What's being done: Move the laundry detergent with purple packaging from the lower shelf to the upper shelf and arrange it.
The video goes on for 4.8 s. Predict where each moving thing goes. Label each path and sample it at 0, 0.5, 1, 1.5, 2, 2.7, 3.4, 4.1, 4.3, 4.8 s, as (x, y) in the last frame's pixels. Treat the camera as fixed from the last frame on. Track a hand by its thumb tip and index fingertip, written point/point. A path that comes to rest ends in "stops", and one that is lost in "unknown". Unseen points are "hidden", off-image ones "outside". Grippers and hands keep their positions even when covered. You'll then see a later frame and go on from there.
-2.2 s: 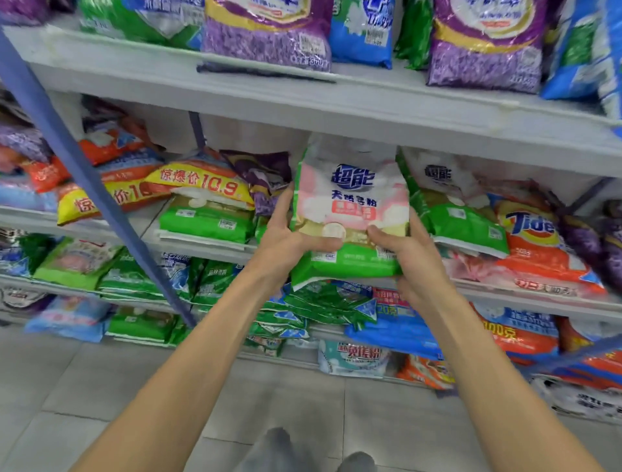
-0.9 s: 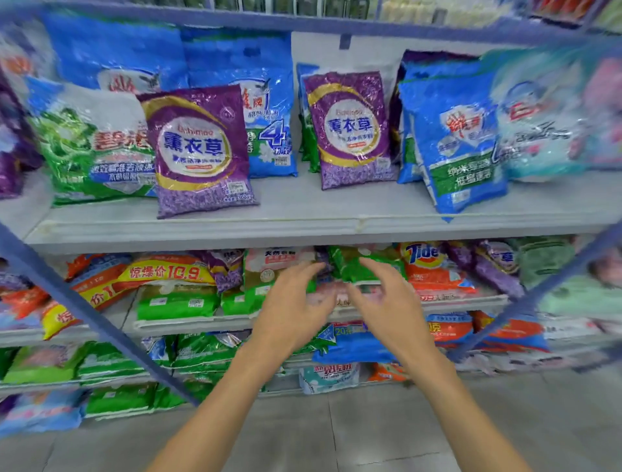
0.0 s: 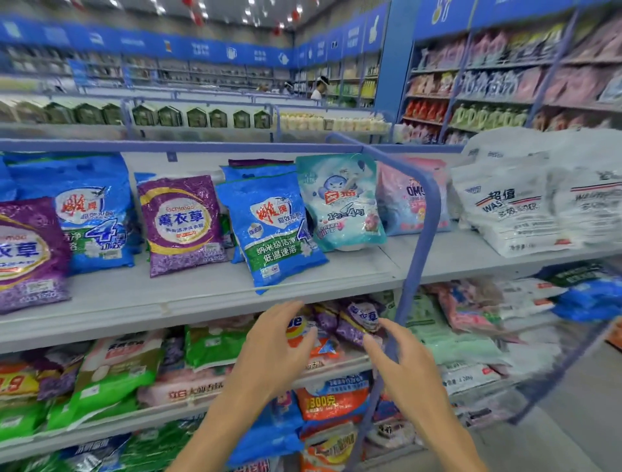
teal White Cat detergent pouch: (340, 201) (340, 201) (342, 200) (351, 202) (316, 221) (62, 318) hidden outside outside outside
left hand: (315, 326)/(304, 293) (347, 223)/(326, 213) (350, 219)/(327, 223) (335, 191)/(330, 191) (261, 204)/(269, 214) (48, 342)/(38, 340) unknown
right hand: (366, 333)/(374, 312) (358, 225)/(368, 215) (351, 211)/(365, 219) (360, 227)/(358, 217) (333, 220)/(314, 226) (112, 281)/(100, 291) outside outside outside outside

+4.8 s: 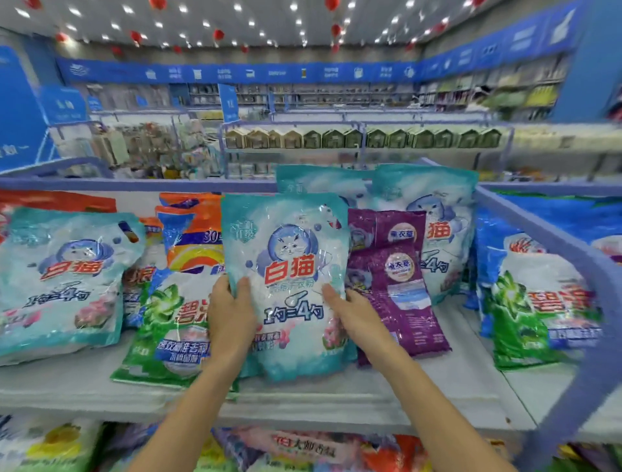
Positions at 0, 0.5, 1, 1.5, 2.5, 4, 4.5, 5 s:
teal White Cat detergent pouch: (288, 284) (301, 283) (301, 283) (301, 283) (301, 283) (301, 283) (301, 283) hidden
purple lavender detergent bag: (400, 302) (386, 303) (399, 264) (333, 298) (304, 286) (317, 296) (617, 413) outside
purple lavender detergent bag: (387, 232) (387, 232) (387, 232) (387, 232) (419, 256) (472, 358) outside hidden
left hand: (243, 277)/(249, 286) (343, 306)/(322, 269) (426, 291)/(407, 293) (359, 330)/(349, 302) (298, 304)/(296, 285) (307, 338)/(312, 326) outside/(619, 439) unknown
right hand: (322, 284)/(322, 292) (408, 309)/(427, 312) (407, 302)/(423, 282) (414, 304)/(407, 297) (426, 315)/(452, 281) (477, 376)/(478, 352) outside unknown

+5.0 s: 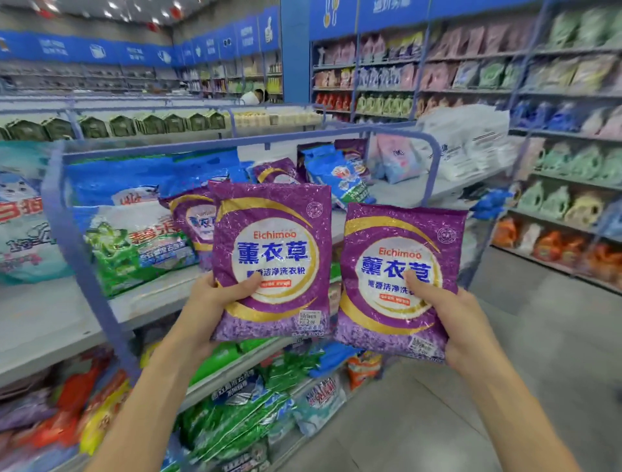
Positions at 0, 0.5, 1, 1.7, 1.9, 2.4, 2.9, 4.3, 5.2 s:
purple lavender detergent bag: (272, 261) (348, 214) (339, 212) (310, 197) (309, 197) (310, 203) (317, 199) (343, 193) (350, 185)
purple lavender detergent bag: (398, 280) (467, 201) (452, 179) (404, 163) (383, 165) (363, 167) (358, 146) stops
blue Diao detergent bag: (340, 180) (340, 180) (340, 180) (340, 180) (340, 180) (340, 180) (340, 180) (340, 180) (360, 177)
left hand: (266, 294)/(266, 269) (375, 210)/(366, 205) (386, 193)/(374, 192) (371, 174)/(356, 174) (365, 175)/(354, 173) (367, 172)/(354, 173) (368, 170)/(360, 170) (383, 173)/(369, 157) (351, 173)/(340, 177)
right hand: (402, 277)/(402, 272) (466, 203)/(466, 204) (448, 184)/(445, 184) (400, 164)/(400, 162) (382, 165)/(383, 164) (362, 168)/(363, 165) (375, 159)/(375, 160) (375, 161)/(378, 161) (355, 169)/(352, 169)

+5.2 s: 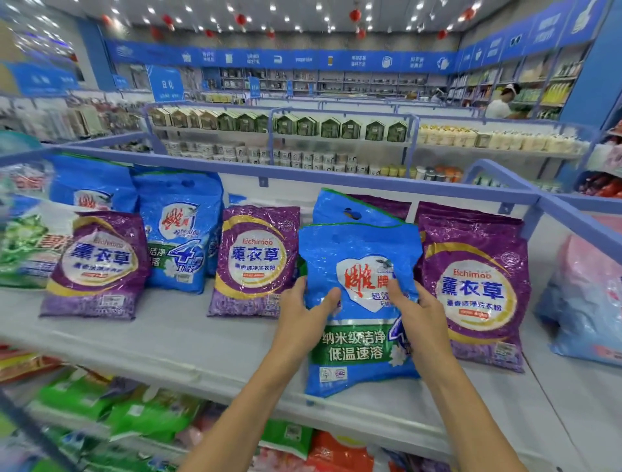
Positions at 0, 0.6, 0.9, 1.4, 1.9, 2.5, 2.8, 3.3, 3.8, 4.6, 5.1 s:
blue Diao detergent bag: (360, 307) (359, 292) (284, 271) (160, 270) (159, 276) (155, 275) (136, 271) (127, 275) stops
blue Diao detergent bag: (352, 211) (360, 182) (284, 152) (161, 185) (171, 190) (174, 190) (160, 187) (160, 191) stops
purple lavender detergent bag: (97, 265) (97, 265) (97, 265) (97, 265) (97, 265) (105, 273) (45, 230) (105, 210) (249, 314) (352, 272) (354, 260)
left hand: (345, 287)/(333, 280) (324, 281)/(313, 261) (244, 251)/(238, 234) (126, 236)/(137, 252) (86, 252)/(82, 244) (63, 255)/(62, 265) outside (24, 196)/(46, 190) (216, 247)/(229, 248) (331, 205)/(336, 222) (346, 282)/(333, 259)
right hand: (388, 279)/(384, 276) (397, 271)/(398, 265) (321, 246)/(321, 242) (185, 237)/(182, 253) (179, 245)/(184, 252) (174, 251)/(183, 249) (161, 245)/(159, 249) (124, 234)/(131, 228) (242, 376)/(261, 345) (381, 262)/(373, 261) (388, 233)/(377, 243)

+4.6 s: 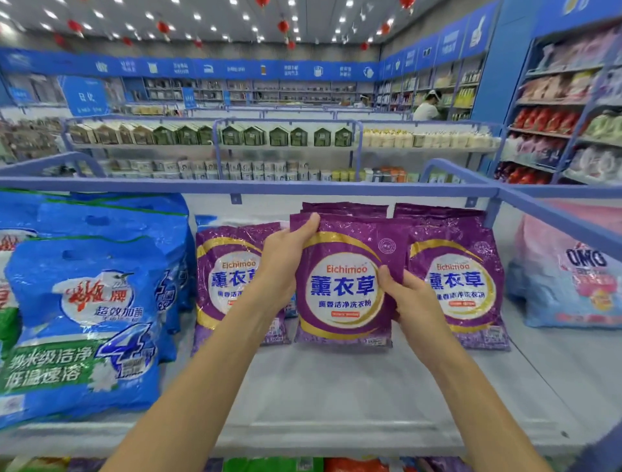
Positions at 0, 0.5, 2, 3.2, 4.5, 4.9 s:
purple lavender detergent bag: (348, 282) (342, 269) (316, 253) stops
purple lavender detergent bag: (236, 284) (236, 284) (235, 285) (355, 290) (372, 279) (372, 279)
left hand: (322, 217)/(325, 233) (341, 292)/(321, 271) (217, 288)/(206, 289) (328, 289)/(322, 282) (242, 351)/(233, 321) (48, 360)/(29, 335)
right hand: (379, 268)/(368, 268) (374, 237)/(363, 248) (258, 296)/(270, 287) (385, 301)/(388, 290) (316, 356)/(336, 334) (140, 352)/(168, 336)

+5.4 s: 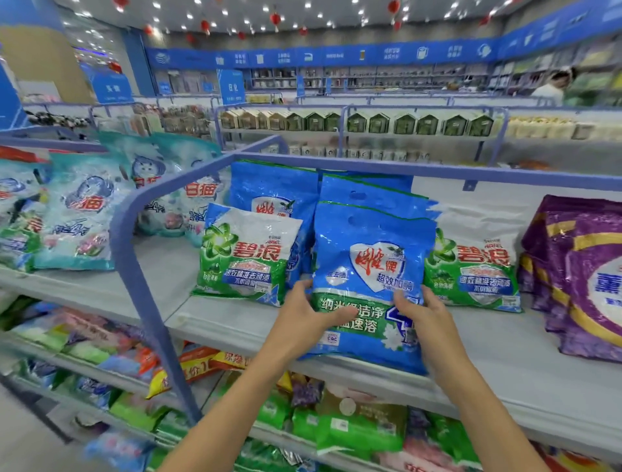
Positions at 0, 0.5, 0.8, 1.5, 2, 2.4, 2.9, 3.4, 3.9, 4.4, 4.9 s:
blue Diao detergent bag: (369, 285) (416, 289) (406, 290) (400, 290) stops
green and white Ariel detergent bag: (248, 256) (248, 256) (248, 256) (248, 259) (255, 256) (370, 279) (547, 305) (479, 277) (483, 278) (488, 276) (506, 282)
left hand: (359, 309)/(322, 280) (388, 322)/(375, 288) (339, 289)/(326, 276) (227, 253)/(219, 257) (215, 233)/(224, 234) (338, 251)/(333, 251) (513, 295)/(509, 297) (429, 241)/(428, 249) (479, 275)/(434, 258) (464, 313)/(435, 248) (374, 284)/(351, 270)
right hand: (395, 289)/(404, 284) (448, 254)/(433, 260) (430, 259)/(427, 265) (273, 278)/(287, 254) (268, 271)/(275, 264) (394, 305)/(399, 293) (586, 312)/(589, 303) (516, 268)/(506, 269) (496, 329)/(528, 280) (497, 327)/(529, 292) (426, 315)/(433, 298)

